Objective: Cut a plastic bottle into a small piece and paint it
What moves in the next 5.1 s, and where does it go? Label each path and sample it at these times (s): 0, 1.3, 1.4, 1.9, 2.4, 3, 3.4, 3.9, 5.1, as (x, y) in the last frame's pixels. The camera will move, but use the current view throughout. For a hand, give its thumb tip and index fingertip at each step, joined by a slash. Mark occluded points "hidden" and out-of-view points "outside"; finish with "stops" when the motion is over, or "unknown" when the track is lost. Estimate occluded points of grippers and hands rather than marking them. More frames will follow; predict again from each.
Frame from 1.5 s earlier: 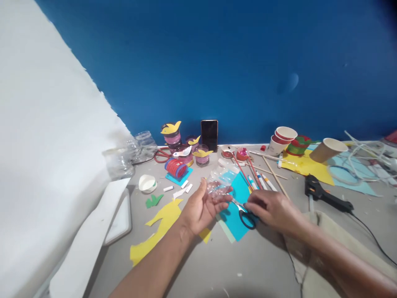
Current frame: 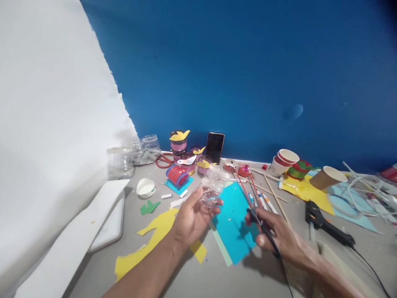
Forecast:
clear cut plastic bottle piece: (213, 185) (216, 191) (217, 191) (225, 199) (223, 197) (223, 197) (222, 196) (219, 187) (216, 194)
black-handled scissors: (257, 219) (251, 228) (251, 229) (253, 225) (251, 226) (252, 228) (252, 229) (250, 231) (262, 229)
left hand: (207, 187)/(210, 187) (220, 202)/(206, 182) (220, 202)/(207, 182) (226, 211)/(219, 190) (224, 208)/(215, 187) (222, 208)/(215, 188) (223, 207)/(212, 185) (222, 201)/(207, 183) (208, 194)/(203, 175)
right hand: (249, 236)/(248, 228) (243, 243)/(262, 251) (244, 245)/(262, 252) (247, 242)/(265, 248) (247, 242)/(264, 248) (248, 246)/(266, 252) (247, 246)/(266, 251) (246, 247)/(261, 255) (256, 248)/(264, 247)

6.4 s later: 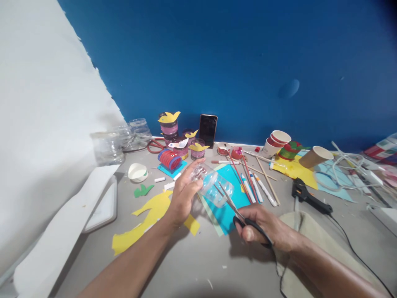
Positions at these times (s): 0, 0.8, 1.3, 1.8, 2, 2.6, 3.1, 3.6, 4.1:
clear cut plastic bottle piece: (213, 185) (219, 195) (218, 191) (219, 190) (219, 190) (221, 186) (229, 191) (227, 187) (222, 182)
black-handled scissors: (239, 214) (238, 215) (239, 213) (239, 212) (238, 212) (242, 207) (250, 209) (250, 204) (246, 202)
left hand: (203, 179)/(204, 160) (209, 187)/(212, 168) (209, 187)/(211, 168) (209, 185)/(210, 169) (210, 184)/(209, 169) (216, 184)/(210, 167) (222, 193)/(214, 172) (222, 195)/(211, 171) (218, 188)/(206, 167)
right hand: (243, 234)/(247, 239) (241, 236)/(243, 241) (236, 226)/(247, 240) (235, 226)/(247, 240) (236, 225)/(247, 240) (248, 217)/(250, 237) (258, 221)/(257, 238) (263, 218)/(260, 231) (252, 216)/(249, 221)

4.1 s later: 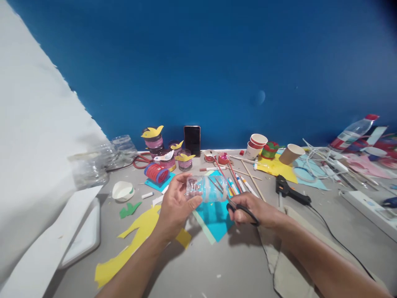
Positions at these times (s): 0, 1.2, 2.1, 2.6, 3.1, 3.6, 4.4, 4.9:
left hand: (202, 195)/(191, 177) (201, 194)/(190, 174) (209, 201)/(193, 187) (208, 200)/(194, 189) (207, 202)/(193, 187) (203, 195)/(191, 180) (204, 198)/(196, 181) (203, 199)/(195, 180)
right hand: (235, 217)/(237, 223) (225, 220)/(236, 220) (227, 219)/(245, 217) (225, 217)/(244, 220) (220, 216)/(245, 219) (218, 214)/(240, 219) (216, 214)/(236, 225) (216, 214)/(236, 226)

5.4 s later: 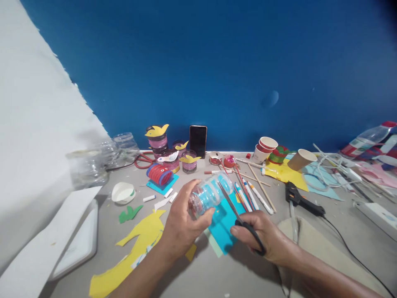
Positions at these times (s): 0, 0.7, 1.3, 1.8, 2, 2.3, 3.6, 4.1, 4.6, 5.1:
left hand: (209, 207)/(199, 183) (209, 207)/(202, 182) (208, 206)/(203, 182) (208, 208)/(211, 188) (207, 210)/(211, 190) (206, 209)/(210, 189) (205, 205)/(191, 172) (211, 199)/(203, 187) (215, 201)/(204, 191) (212, 202)/(201, 184)
right hand: (227, 229)/(247, 245) (228, 227)/(247, 246) (226, 229)/(245, 246) (227, 230)/(246, 245) (226, 229)/(246, 247) (225, 230)/(245, 248) (228, 231)/(246, 238) (229, 230)/(245, 235) (227, 227)/(246, 238) (228, 229)/(244, 243)

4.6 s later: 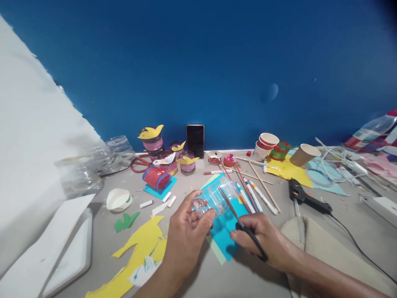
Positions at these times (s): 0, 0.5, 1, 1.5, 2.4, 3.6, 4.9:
left hand: (214, 207)/(203, 194) (212, 208)/(200, 188) (212, 211)/(200, 188) (207, 210)/(197, 186) (210, 208)/(205, 190) (205, 211)/(204, 190) (208, 213)/(215, 198)
right hand: (229, 234)/(250, 244) (230, 236)/(248, 249) (229, 235)/(248, 249) (225, 233)/(247, 244) (232, 233)/(251, 242) (225, 237)/(242, 251) (230, 234)/(248, 251)

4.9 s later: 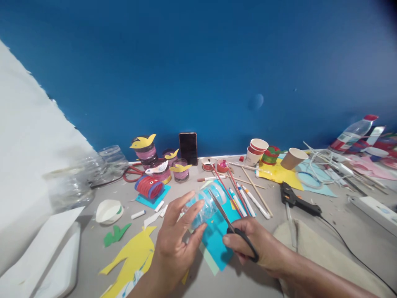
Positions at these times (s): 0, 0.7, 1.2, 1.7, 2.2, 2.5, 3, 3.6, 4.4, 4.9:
black-handled scissors: (231, 226) (229, 231) (228, 229) (228, 231) (229, 230) (228, 229) (231, 226) (230, 225) (232, 222) (237, 209)
left hand: (199, 221)/(204, 205) (193, 210)/(182, 188) (199, 217)/(186, 196) (200, 215)/(187, 195) (200, 219)/(188, 198) (198, 219)/(186, 199) (203, 221)/(195, 200) (199, 217)/(193, 200) (201, 221)/(204, 207) (205, 222)/(199, 201)
right hand: (220, 242)/(239, 259) (220, 245)/(240, 249) (219, 246)/(236, 254) (215, 244)/(233, 257) (216, 243)/(233, 257) (216, 246)/(234, 258) (220, 239)/(238, 252) (223, 242)/(239, 254) (224, 238)/(239, 253) (226, 221)/(237, 236)

